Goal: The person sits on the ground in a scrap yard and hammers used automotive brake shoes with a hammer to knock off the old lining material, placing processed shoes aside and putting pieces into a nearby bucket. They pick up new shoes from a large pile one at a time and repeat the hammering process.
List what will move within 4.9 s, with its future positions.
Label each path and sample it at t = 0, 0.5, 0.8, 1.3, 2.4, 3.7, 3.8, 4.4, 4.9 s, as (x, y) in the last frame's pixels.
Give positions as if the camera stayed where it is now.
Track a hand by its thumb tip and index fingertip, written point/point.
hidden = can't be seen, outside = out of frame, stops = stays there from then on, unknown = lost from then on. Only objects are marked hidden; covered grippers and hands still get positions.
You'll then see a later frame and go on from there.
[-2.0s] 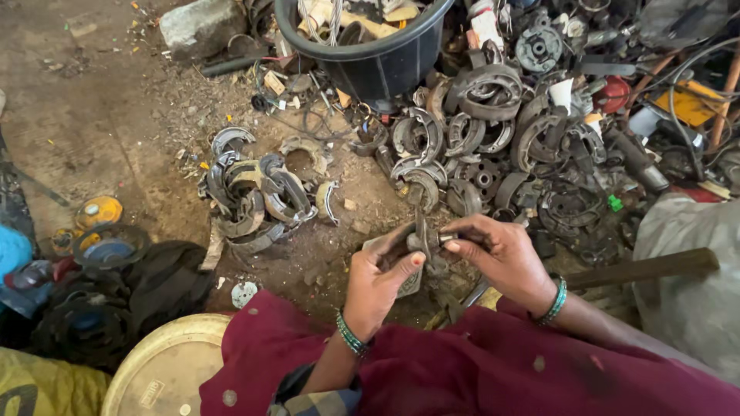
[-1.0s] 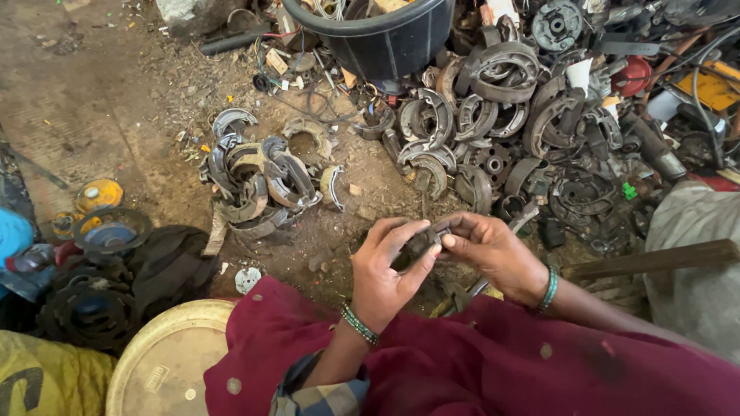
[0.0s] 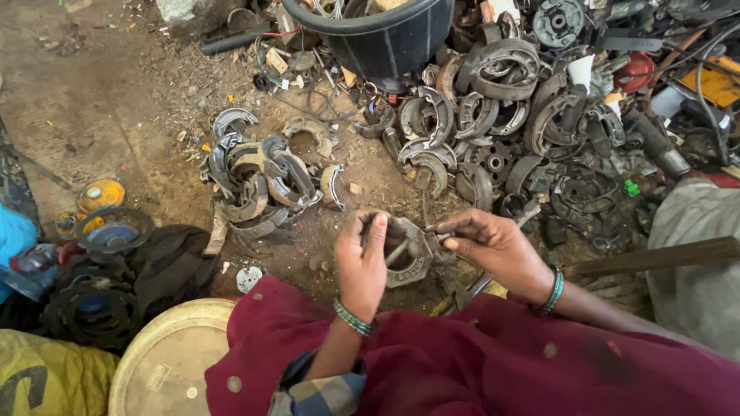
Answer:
small flanged metal part with a stud: (432, 243) (433, 238) (431, 243) (439, 242) (438, 230) (459, 251) (461, 249) (462, 245) (456, 239)
left hand: (383, 215)/(388, 217) (430, 245)/(423, 223) (417, 236)/(416, 224) (394, 222)/(391, 212) (440, 256)/(434, 213) (441, 259)/(439, 243) (441, 259)/(441, 243) (441, 259)/(437, 241) (438, 254)/(437, 239)
right hand: (449, 244)/(440, 230) (453, 238)/(445, 225) (454, 243)/(443, 231) (454, 242)/(447, 227) (466, 241)/(462, 216) (469, 267)/(453, 223) (470, 268)/(454, 223) (470, 265)/(459, 221) (466, 260)/(460, 215)

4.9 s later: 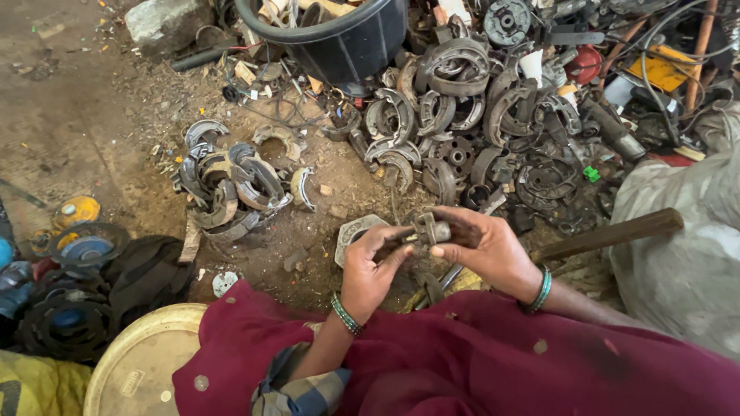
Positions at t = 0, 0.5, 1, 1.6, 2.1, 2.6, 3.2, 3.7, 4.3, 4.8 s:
small flanged metal part with a stud: (427, 232) (376, 235) (362, 248) (360, 249) (368, 252) (384, 246) (392, 246) stops
hammer with wooden handle: (584, 240) (584, 240) (584, 240) (593, 241) (602, 256) (463, 243) (423, 236) (414, 242) (420, 237) (419, 237)
left hand: (411, 248)/(408, 234) (379, 233)/(368, 228) (364, 240)/(355, 241) (367, 246)/(359, 243) (377, 255)/(364, 251) (388, 252)/(377, 248) (394, 245)/(389, 243) stops
right hand: (437, 252)/(430, 210) (444, 378)/(422, 360) (430, 299)/(439, 268) (503, 252)/(508, 230) (548, 264)/(552, 259) (462, 276)/(463, 252) (425, 250)/(434, 230) stops

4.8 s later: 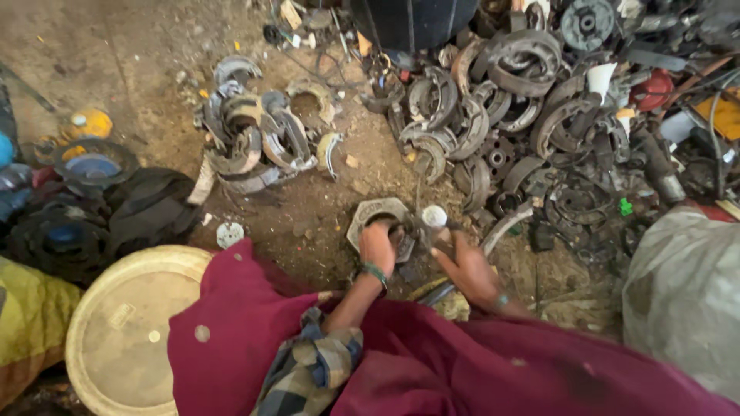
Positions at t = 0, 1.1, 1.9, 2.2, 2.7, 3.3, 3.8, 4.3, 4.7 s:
hammer with wooden handle: (435, 231) (453, 252) (447, 255) (474, 234) (453, 227) (488, 225) (482, 222) (463, 225) (441, 232)
left hand: (404, 228)/(398, 224) (407, 243)/(419, 218) (398, 236)/(392, 236) (390, 239)/(392, 233) (389, 238)/(392, 234) (395, 239)/(396, 236) (394, 239)/(396, 234) (395, 236)/(397, 231) (392, 233)/(393, 230)
right hand: (433, 248)/(445, 230) (454, 276)/(462, 272) (451, 284)/(458, 276) (467, 264)/(472, 246) (449, 256)/(460, 241) (473, 257)/(484, 234) (469, 258)/(482, 243) (462, 256)/(474, 241) (440, 256)/(451, 239)

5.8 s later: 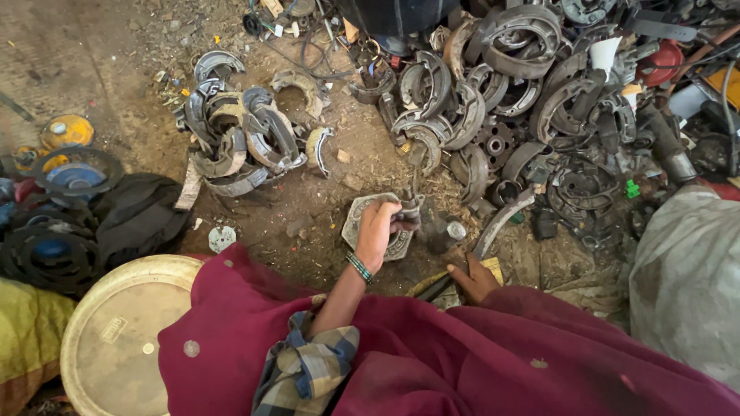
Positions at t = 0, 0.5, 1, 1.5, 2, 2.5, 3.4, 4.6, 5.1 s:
small flanged metal part with a stud: (406, 213) (408, 214) (393, 240) (398, 234) (380, 225) (364, 224) (395, 223) stops
hammer with wooden handle: (451, 243) (450, 244) (448, 245) (447, 247) (448, 246) (424, 238) (428, 230) (455, 224) (438, 228)
left hand: (393, 205)/(404, 206) (393, 209)/(400, 218) (397, 219)/(381, 225) (401, 239)/(389, 221) (389, 236)/(382, 226) (379, 231)/(377, 217) (387, 228)/(391, 219) (388, 215)/(385, 217) (386, 219)/(385, 218)
right hand: (450, 268)/(456, 262) (450, 267)/(465, 255) (447, 269)/(453, 259) (449, 272)/(453, 261) (448, 270)/(455, 256) (417, 256)/(428, 241) (433, 250)/(446, 236) (449, 250)/(463, 230) (436, 251)/(449, 236)

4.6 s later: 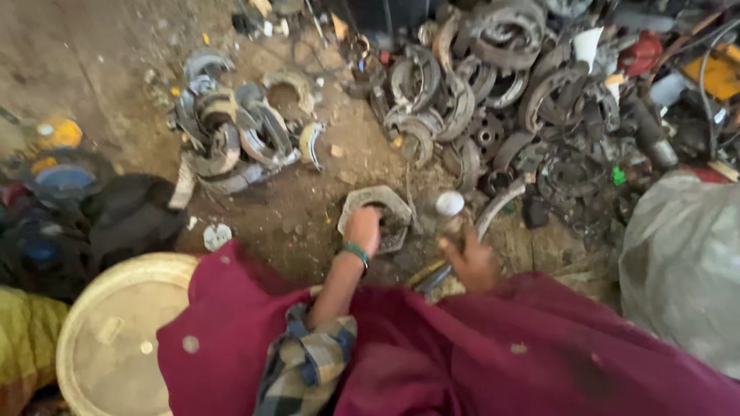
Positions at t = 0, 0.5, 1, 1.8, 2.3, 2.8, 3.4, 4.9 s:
small flanged metal part with a stud: (387, 218) (387, 222) (387, 222) (389, 222) (390, 220) (389, 221) (387, 221) (420, 211)
hammer with wooden handle: (449, 217) (431, 222) (428, 226) (504, 232) (507, 226) (509, 216) (506, 214) (468, 245)
left hand: (382, 212)/(379, 214) (379, 215)/(379, 215) (380, 214)/(382, 213) (383, 232)/(379, 225) (384, 229)/(380, 223) (383, 232)/(379, 223) (384, 230)/(380, 221) (411, 215)/(417, 194)
right hand: (444, 243)/(457, 224) (430, 245)/(442, 230) (424, 247)/(440, 231) (468, 253)/(475, 239) (465, 250)/(470, 233) (469, 245)/(473, 225) (481, 241)/(483, 228) (478, 268)/(488, 264)

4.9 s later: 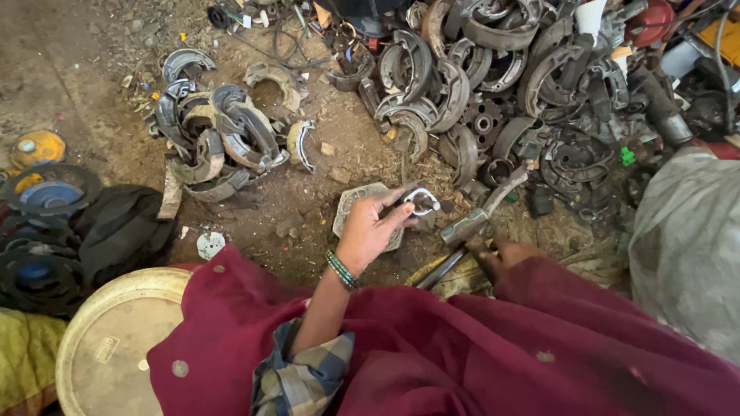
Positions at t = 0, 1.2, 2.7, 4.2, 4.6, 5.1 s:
small flanged metal part with a stud: (419, 203) (444, 235) (451, 234) (454, 240) (453, 237) (428, 219)
left hand: (409, 209)/(416, 186) (436, 228)/(435, 203) (441, 235)/(441, 219) (441, 250)/(446, 237) (438, 244)/(436, 227) (375, 192)/(368, 173)
right hand: (483, 256)/(493, 250) (465, 245)/(451, 229) (466, 249)/(464, 228) (459, 255)/(474, 242) (456, 250)/(466, 226) (433, 236)/(441, 212)

